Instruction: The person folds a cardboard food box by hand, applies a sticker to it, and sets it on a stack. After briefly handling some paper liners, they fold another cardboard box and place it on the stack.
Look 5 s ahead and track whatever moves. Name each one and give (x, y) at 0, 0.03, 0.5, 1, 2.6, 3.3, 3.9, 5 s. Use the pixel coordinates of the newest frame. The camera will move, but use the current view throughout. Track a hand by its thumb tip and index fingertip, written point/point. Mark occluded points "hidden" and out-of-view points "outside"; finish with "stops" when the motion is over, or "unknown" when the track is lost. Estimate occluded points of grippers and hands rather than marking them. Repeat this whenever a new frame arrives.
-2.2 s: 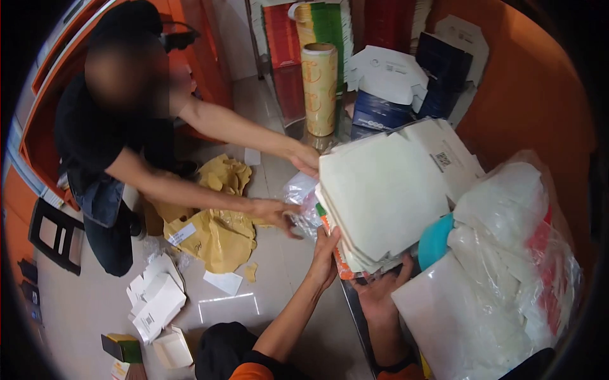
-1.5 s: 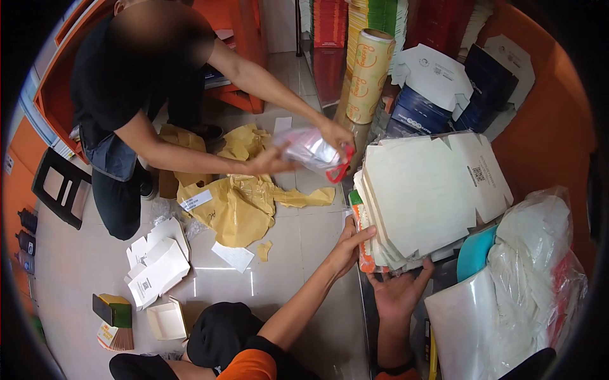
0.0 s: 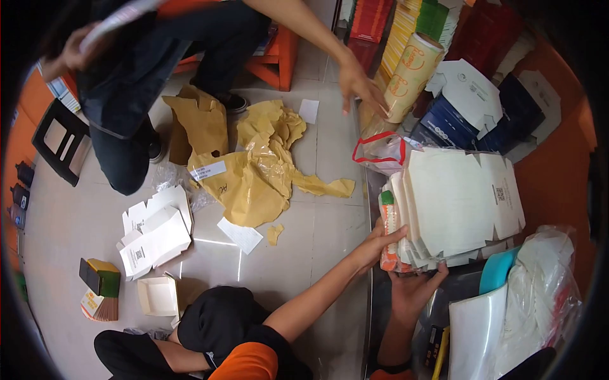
printed cardboard food box: (158, 296) (158, 296) (158, 296) (158, 296) (125, 273) (109, 245) (130, 243) (120, 252)
stack of flat cardboard box blanks: (449, 207) (450, 207) (460, 211) (478, 210) hidden (437, 256) stops
left hand: (406, 228)/(397, 213) (405, 227)/(397, 214) (404, 228)/(395, 208) (441, 256)/(418, 226) (107, 291)/(107, 274) (93, 287)/(97, 278) (104, 289)/(112, 284) (96, 285)/(104, 276)
right hand: (446, 263)/(425, 247) (445, 263)/(425, 247) (352, 349)/(356, 305) (400, 313)/(400, 285) (144, 273)/(144, 255) (146, 225)/(155, 224) (121, 264)/(132, 245) (115, 266)/(122, 253)

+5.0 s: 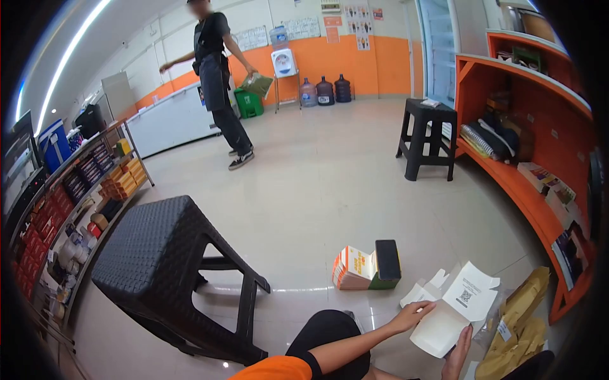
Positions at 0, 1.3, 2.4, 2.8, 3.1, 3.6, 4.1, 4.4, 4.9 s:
printed cardboard food box: (455, 312) (464, 329) (453, 322) (453, 319) (456, 317) (452, 329) (445, 325) stops
left hand: (434, 306)/(435, 306) (437, 335)/(434, 330) (422, 301)/(424, 303) (433, 330)/(435, 323) (430, 337)/(441, 328) (432, 326)/(438, 323) stops
right hand: (467, 328)/(465, 321) (451, 334)/(453, 330) (432, 336)/(436, 331) (430, 337)/(445, 325) (436, 331)/(453, 323) (456, 331)/(458, 330) (447, 331)/(450, 330) (441, 331)/(445, 329) (440, 331)/(444, 332)

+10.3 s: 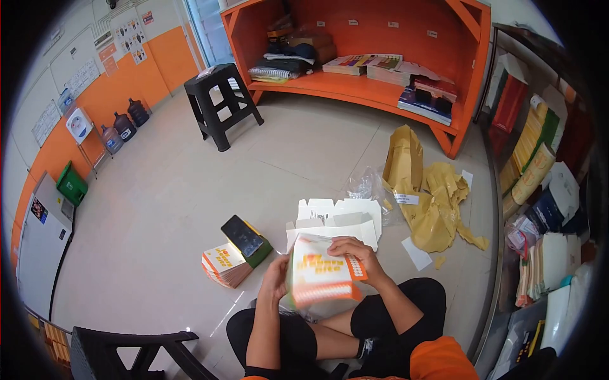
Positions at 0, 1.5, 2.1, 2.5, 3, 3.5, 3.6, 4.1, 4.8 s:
printed cardboard food box: (324, 271) (324, 271) (312, 259) (310, 265) (311, 263) (309, 258) (309, 256) (309, 258) (312, 261)
left hand: (291, 257)/(301, 257) (312, 253)/(309, 252) (307, 251)/(310, 248) (321, 257)/(321, 251) (323, 259)/(321, 253) (322, 259)/(322, 253) (320, 258)/(320, 252) (325, 262)/(324, 254) (317, 260)/(317, 257)
right hand: (336, 263)/(331, 251) (336, 245)/(338, 239) (330, 255)/(331, 252) (329, 253)/(331, 252) (330, 254)/(331, 252) (328, 258)/(330, 256) (326, 259)/(328, 258) (329, 258)/(330, 257) (333, 255)/(334, 243)

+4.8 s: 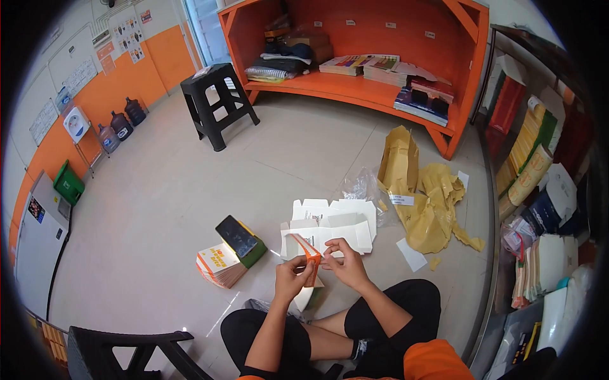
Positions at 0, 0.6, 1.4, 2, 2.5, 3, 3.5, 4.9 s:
printed cardboard food box: (305, 262) (320, 252) (314, 230) (312, 226) (309, 226) (304, 227) (290, 232) (312, 272)
left hand: (310, 261)/(310, 258) (320, 283)/(324, 280) (320, 265)/(315, 263) (321, 265)/(321, 258) (321, 267)/(323, 254) (316, 265)/(315, 251) (319, 269)/(318, 251) (287, 247)/(294, 239)
right hand: (326, 256)/(328, 244) (347, 244)/(347, 240) (334, 250)/(333, 252) (329, 258)/(330, 259) (327, 255)/(329, 258) (323, 255)/(324, 258) (323, 253)/(325, 255) (333, 245)/(325, 239)

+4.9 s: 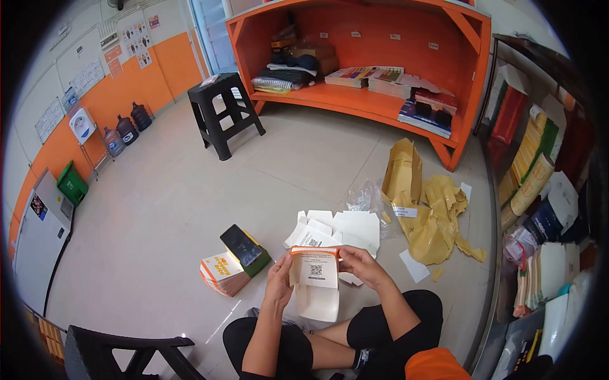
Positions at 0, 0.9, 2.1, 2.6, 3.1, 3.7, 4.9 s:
printed cardboard food box: (316, 282) (311, 254) (331, 271) (323, 266) (281, 249) (210, 251) (219, 266)
left hand: (292, 257)/(299, 249) (309, 266)/(299, 277) (320, 277)/(318, 267) (311, 269)/(289, 254) (278, 260)/(262, 254) (202, 269)/(198, 265) (210, 271)/(201, 270)
right hand: (338, 255)/(329, 250) (324, 263)/(334, 264) (349, 243)/(348, 234) (336, 257)/(342, 240) (322, 271)/(327, 256) (241, 256)/(246, 223) (239, 270)/(248, 240)

